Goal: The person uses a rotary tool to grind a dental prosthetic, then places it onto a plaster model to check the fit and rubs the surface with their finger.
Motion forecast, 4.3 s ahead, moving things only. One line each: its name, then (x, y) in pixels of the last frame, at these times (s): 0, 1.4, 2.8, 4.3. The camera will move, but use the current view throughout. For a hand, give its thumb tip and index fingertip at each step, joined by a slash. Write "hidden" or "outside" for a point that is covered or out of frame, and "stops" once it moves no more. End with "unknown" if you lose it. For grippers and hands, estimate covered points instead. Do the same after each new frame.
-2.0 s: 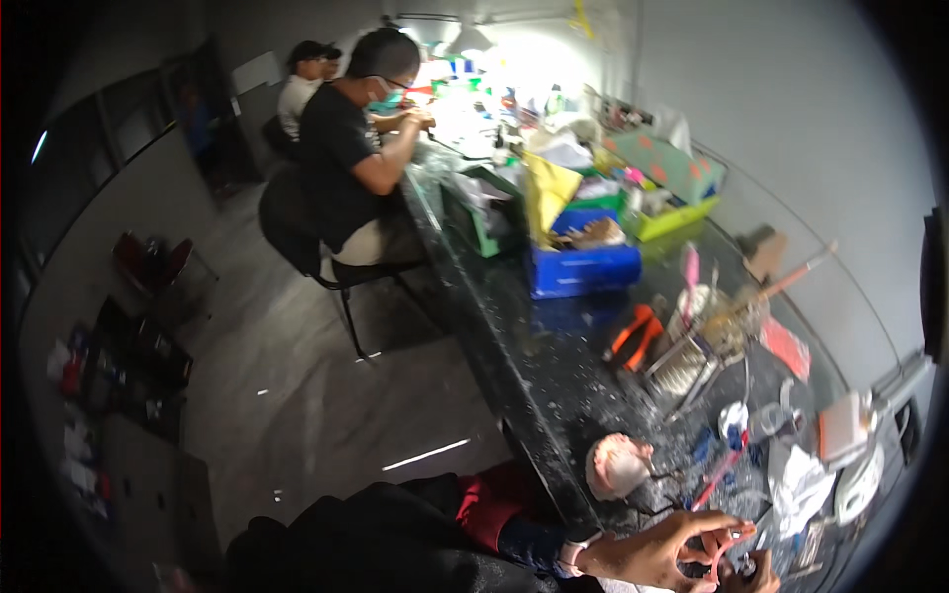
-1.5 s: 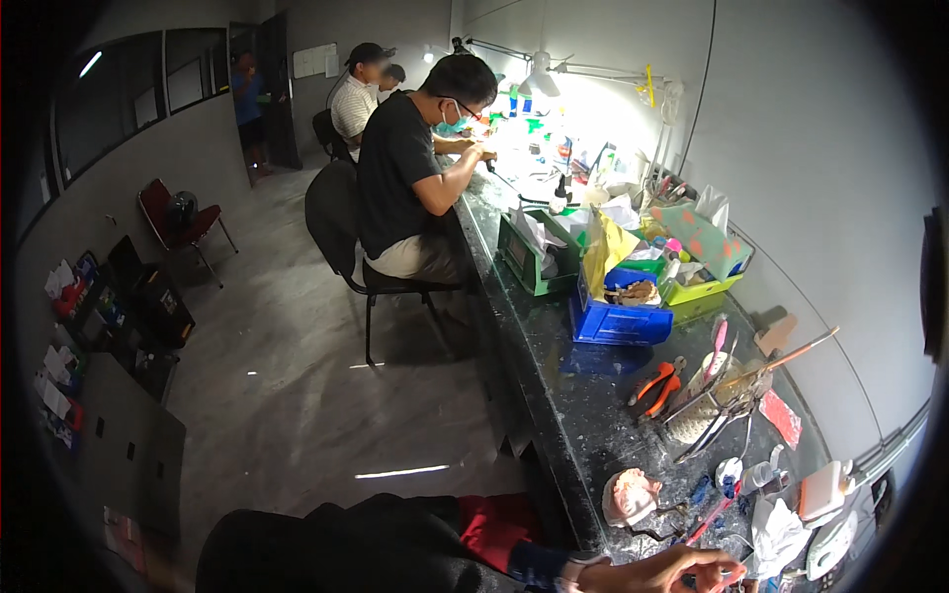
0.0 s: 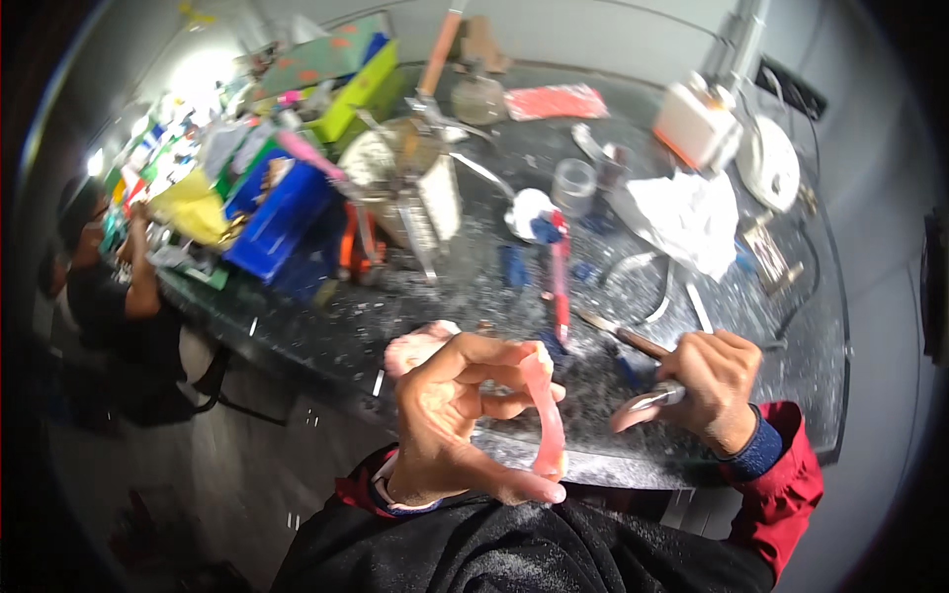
pink partial denture: (547, 415) (616, 416) (615, 422) hidden
rotary grinding handpiece: (670, 393) (650, 398) (654, 396) hidden
left hand: (554, 503)/(529, 345) (615, 483)/(609, 372) (604, 493)/(609, 378) (642, 430)/(629, 352)
right hand: (625, 414)/(679, 378) (614, 433)/(670, 383) (614, 439)/(670, 385) (675, 349)/(663, 332)

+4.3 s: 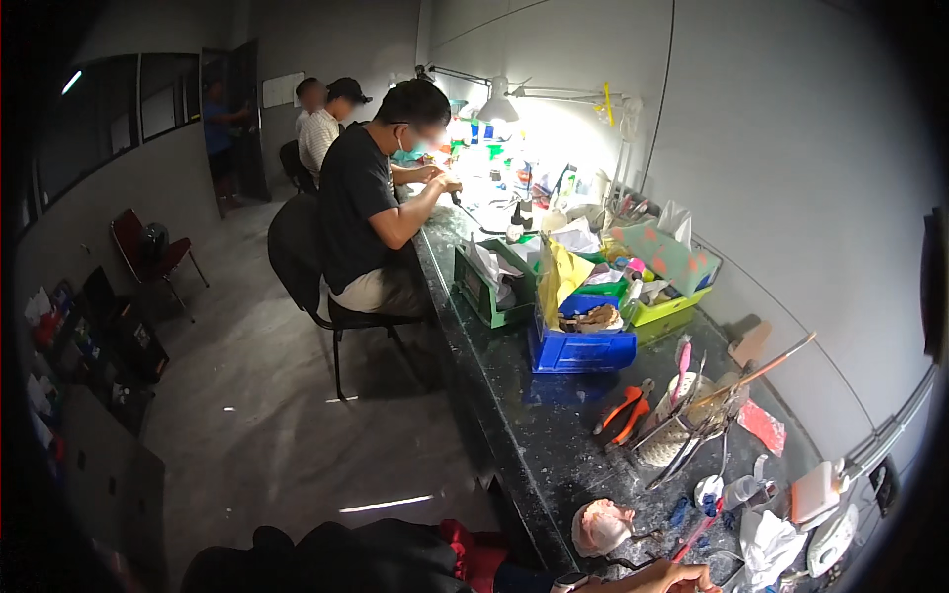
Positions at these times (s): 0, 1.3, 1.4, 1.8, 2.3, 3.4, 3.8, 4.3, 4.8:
left hand: outside/(704, 591) outside outside outside outside outside outside outside/(690, 592) outside/(695, 588)

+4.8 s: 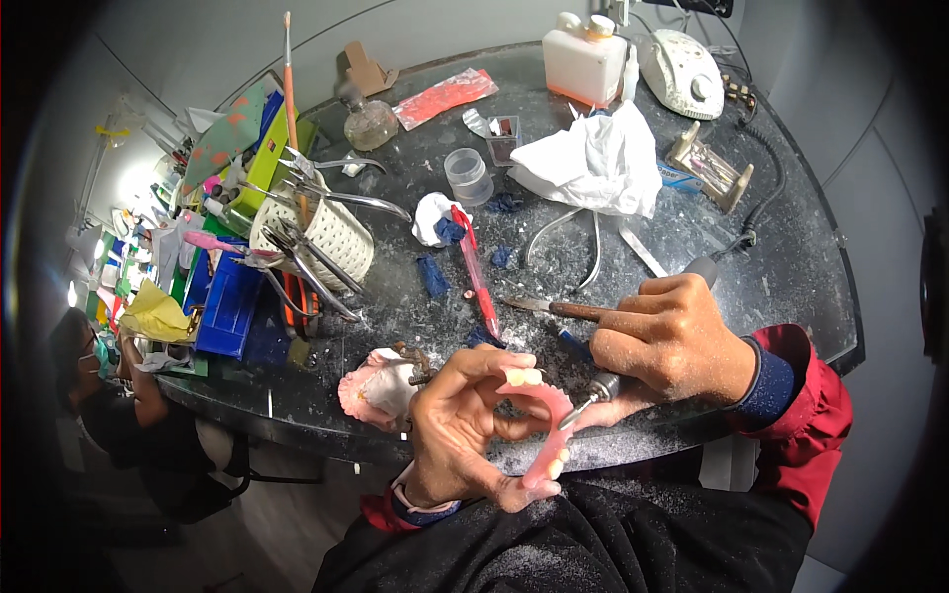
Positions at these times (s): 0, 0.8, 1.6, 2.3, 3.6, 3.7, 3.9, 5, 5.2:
pink partial denture: (553, 425) (551, 425) (563, 429) (564, 427) (564, 434) (564, 434) (566, 429) (549, 386) (549, 367)
rotary grinding handpiece: (607, 385) (616, 379) (615, 371) (614, 371) (608, 374) (609, 379) (631, 375) (647, 450) (650, 429)
left hand: (546, 501)/(518, 354) (565, 480)/(507, 369) (544, 506)/(545, 364) (541, 511)/(547, 365) (538, 522)/(551, 371) (539, 521)/(551, 370) (547, 503)/(549, 364) (553, 430)/(554, 390) (543, 431)/(549, 374)
right hand: (578, 422)/(636, 356) (583, 416)/(641, 351) (600, 443)/(636, 346) (608, 444)/(634, 347) (594, 431)/(638, 346) (595, 433)/(637, 347) (595, 432)/(615, 345) (604, 410)/(598, 406) (597, 413)/(621, 382)

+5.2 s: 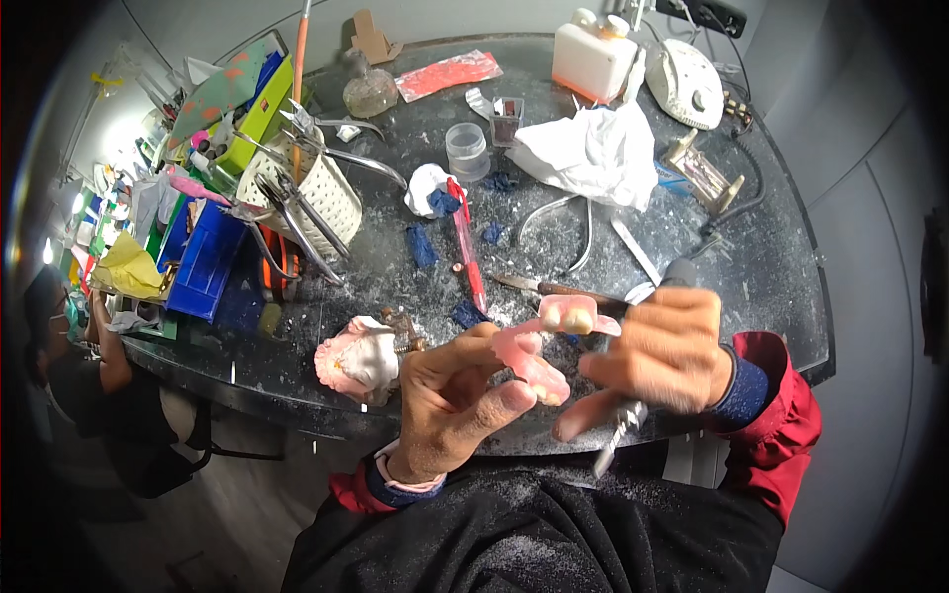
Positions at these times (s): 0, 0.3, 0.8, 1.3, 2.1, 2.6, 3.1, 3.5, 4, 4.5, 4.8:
pink partial denture: (540, 344) (564, 360) (562, 359) (563, 368) (568, 391) (571, 365) (564, 356) (564, 353) (563, 357) (559, 363) (559, 366)
rotary grinding handpiece: (633, 412) (597, 367) (592, 368) (588, 374) (587, 399) (599, 374) (597, 373) (598, 371) (600, 377) (598, 386) (594, 379)
left hand: (531, 408)/(539, 351) (526, 408)/(542, 352) (524, 406)/(539, 354) (525, 407)/(542, 361) (522, 422)/(543, 374) (534, 413)/(547, 363) (524, 409)/(543, 359) stops
right hand: (581, 395)/(607, 364) (564, 387)/(599, 329) (567, 383)/(602, 340) (571, 386)/(608, 341) (572, 395)/(609, 347) (591, 360)/(597, 333) (588, 362)/(585, 328) (561, 395)/(579, 326) (587, 365)/(593, 334) (574, 392)/(611, 346) (582, 394)/(606, 342)

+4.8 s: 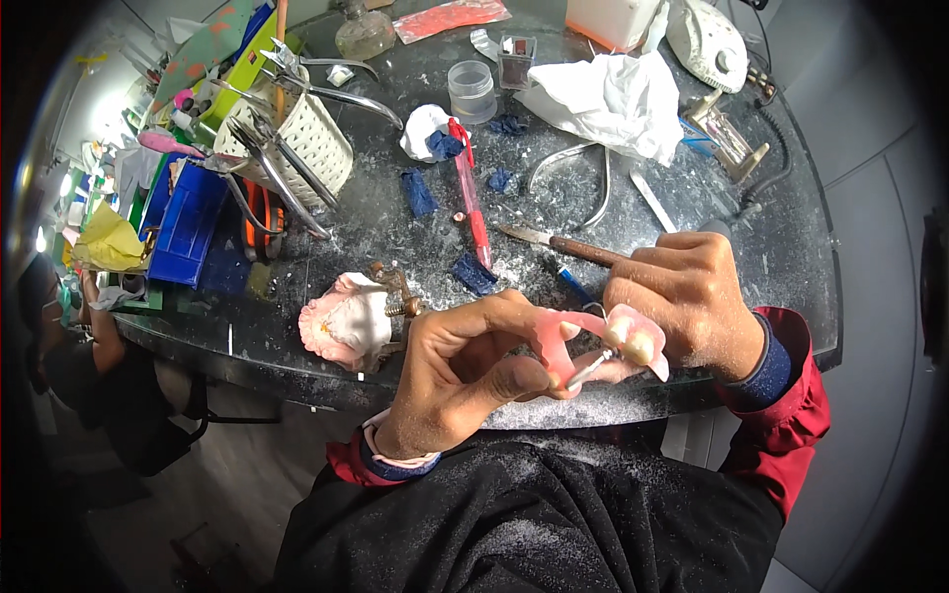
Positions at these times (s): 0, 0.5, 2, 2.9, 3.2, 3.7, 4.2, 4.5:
pink partial denture: (586, 335) (590, 333) (586, 319) (591, 323) (589, 329) (592, 312) stops
rotary grinding handpiece: (617, 350) (624, 365) (617, 342) (620, 301) (627, 306) (614, 310) (608, 319) (604, 320)
left hand: (546, 379)/(562, 325) (547, 382)/(567, 326) (540, 369)/(553, 273) (542, 364)/(560, 275) (533, 363)/(554, 275) (548, 374)/(558, 288) stops
right hand: (602, 366)/(634, 309) (618, 344)/(633, 311) (592, 355)/(631, 296) (595, 332)/(631, 294) (585, 370)/(632, 296) (587, 372)/(621, 293) (576, 358)/(617, 301) (573, 362)/(616, 301)

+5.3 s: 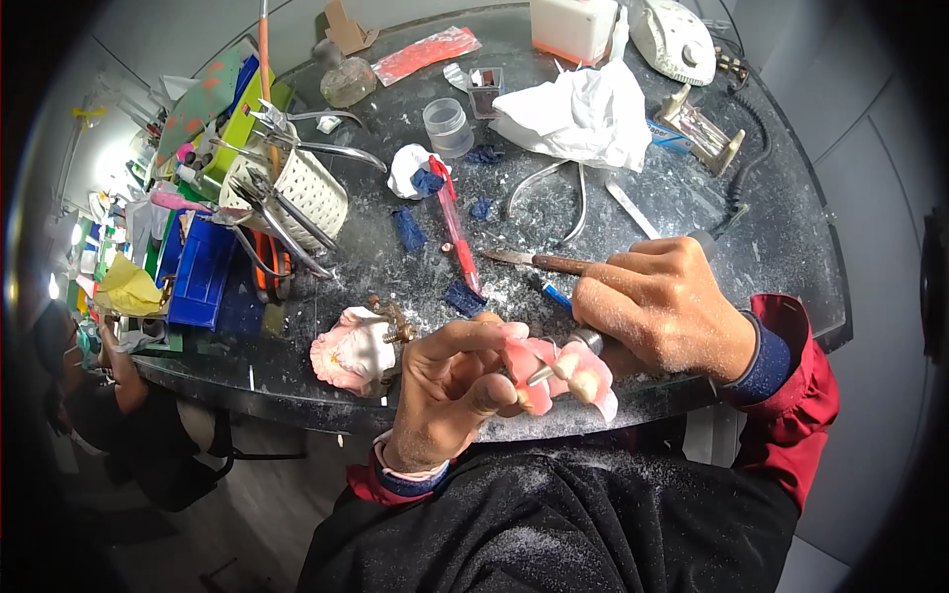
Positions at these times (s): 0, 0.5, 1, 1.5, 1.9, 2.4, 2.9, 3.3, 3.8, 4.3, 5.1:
pink partial denture: (553, 368) (557, 361) (559, 359) (565, 359) (515, 313) (499, 335) (503, 360) (525, 332) (550, 333) (556, 331) (565, 331)
rotary grinding handpiece: (587, 342) (582, 364) (587, 366) (597, 379) (618, 401) (629, 414) (640, 420) (638, 422) (632, 386) (595, 336) (601, 330)
left hand: (508, 397)/(516, 321) (515, 393)/(521, 320) (517, 393)/(522, 320) (518, 399)/(530, 330) (506, 381)/(480, 278) (536, 412)/(513, 338) (519, 419)/(504, 363) (512, 407)/(482, 346) (520, 392)/(507, 318) (523, 385)/(524, 306) (534, 396)/(540, 319)
right hand: (581, 356)/(607, 315) (588, 365)/(613, 320) (599, 350)/(618, 317) (614, 338)/(625, 323) (565, 377)/(599, 338) (577, 365)/(561, 330) (569, 397)/(567, 348) (582, 375)/(574, 335) (560, 414)/(607, 331) (564, 407)/(611, 318) (568, 382)/(613, 311)

